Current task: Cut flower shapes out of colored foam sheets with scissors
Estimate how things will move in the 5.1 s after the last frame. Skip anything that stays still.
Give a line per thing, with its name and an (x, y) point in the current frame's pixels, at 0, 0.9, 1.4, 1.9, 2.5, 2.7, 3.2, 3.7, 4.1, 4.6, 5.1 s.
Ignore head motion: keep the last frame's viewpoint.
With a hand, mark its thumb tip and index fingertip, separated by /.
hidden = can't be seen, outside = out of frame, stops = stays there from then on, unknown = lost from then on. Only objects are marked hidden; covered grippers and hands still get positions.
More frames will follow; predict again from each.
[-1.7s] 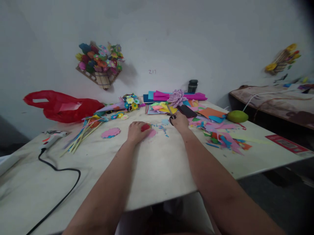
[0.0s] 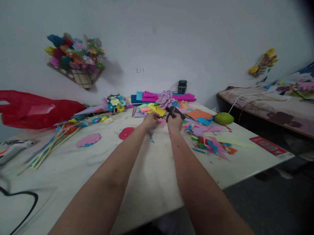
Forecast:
black-handled scissors: (171, 114) (163, 121) (160, 119) (155, 117) (150, 119) (148, 121) (144, 122) (144, 122) (142, 123) (142, 122) (140, 126)
light blue foam flower: hidden (155, 120) (148, 119) (143, 122) (136, 127) (135, 131) (134, 134) (133, 130) (132, 126) (131, 127) (122, 123)
small pink foam cutout: (162, 123) (163, 136) (163, 136) (163, 136) (163, 136) (163, 136) (163, 136) (163, 136) (163, 136) (163, 136) hidden
left hand: (161, 123)/(160, 118) (154, 125)/(152, 122) (151, 122)/(148, 112) unknown
right hand: (170, 115)/(171, 114) (161, 121)/(162, 121) (155, 115)/(156, 117) (149, 118)/(152, 116) (144, 120)/(147, 119) (142, 125)/(144, 120) (136, 128)/(140, 120) (135, 127)/(141, 120) (133, 128)/(139, 121) (133, 128)/(138, 120) (134, 127)/(138, 131)

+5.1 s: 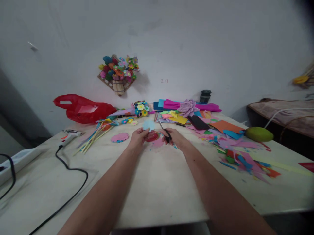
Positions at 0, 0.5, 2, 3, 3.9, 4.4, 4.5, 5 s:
black-handled scissors: (164, 131) (161, 134) (160, 136) stops
light blue foam flower: (149, 125) (146, 125) (148, 128) (148, 129) (147, 129) (148, 131) (148, 132) (149, 133)
right hand: (159, 130)/(161, 135) (159, 137)/(164, 142) (158, 137)/(161, 144) (156, 138)/(161, 143) (155, 140)/(160, 142) stops

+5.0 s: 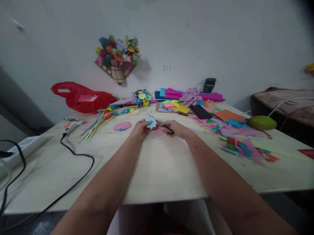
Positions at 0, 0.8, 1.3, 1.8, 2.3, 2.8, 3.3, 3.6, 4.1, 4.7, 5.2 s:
black-handled scissors: (161, 125) (161, 125) (164, 121) (166, 119) (164, 120) (166, 119) (164, 122) (163, 124) (164, 125) stops
light blue foam flower: (151, 122) (154, 123) (154, 123) (158, 128) (155, 122) (157, 123) (152, 118) (146, 115) (148, 117) (149, 118) (151, 119)
left hand: (153, 122)/(153, 120) (155, 122)/(153, 123) (156, 123)/(152, 124) (160, 129)/(159, 127) (157, 124)/(155, 123) (158, 126)/(156, 125) (153, 118)/(149, 120) (148, 115)/(146, 117) (149, 117)/(147, 119) stops
right hand: (159, 130)/(162, 131) (157, 129)/(160, 130) (159, 125)/(162, 124) (161, 123)/(162, 119) (160, 126)/(161, 120) (161, 125)/(162, 119) (159, 125)/(162, 125) (161, 127)/(166, 130) (162, 130)/(167, 132) stops

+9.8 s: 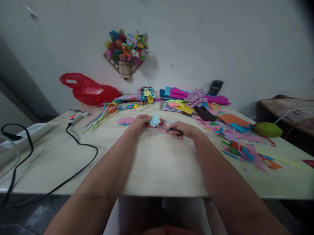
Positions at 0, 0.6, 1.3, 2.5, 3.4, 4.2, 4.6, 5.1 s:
black-handled scissors: (168, 129) (168, 130) (167, 129) (170, 116) (169, 117) (166, 117) (163, 121) (163, 121)
light blue foam flower: (155, 121) (156, 122) (154, 120) (161, 119) (159, 121) (157, 124) (157, 119) (156, 119)
left hand: (154, 118)/(151, 120) (155, 118)/(152, 120) (153, 116)/(150, 118) (159, 118)/(156, 120) (159, 120)/(155, 121) (161, 122)/(157, 122) (158, 117)/(154, 119) (158, 115)/(153, 117)
right hand: (166, 134)/(168, 136) (166, 134)/(170, 136) (165, 135)/(169, 135) (164, 121)/(167, 116) (162, 121)/(166, 117) (160, 123)/(163, 118) (160, 122)/(161, 126) (159, 123)/(161, 127)

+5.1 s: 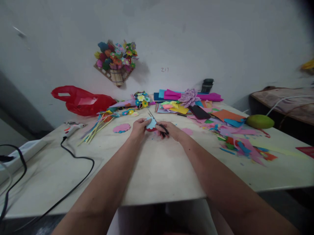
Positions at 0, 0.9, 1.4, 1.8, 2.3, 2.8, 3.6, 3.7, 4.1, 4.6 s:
black-handled scissors: (158, 124) (157, 124) (157, 123) (157, 124) (157, 124) (156, 124) (164, 119) stops
right hand: (154, 127)/(157, 130) (153, 126)/(155, 129) (153, 126)/(155, 129) (153, 126)/(155, 129) (152, 127)/(155, 129) (152, 127)/(154, 129) (157, 123)/(161, 120) stops

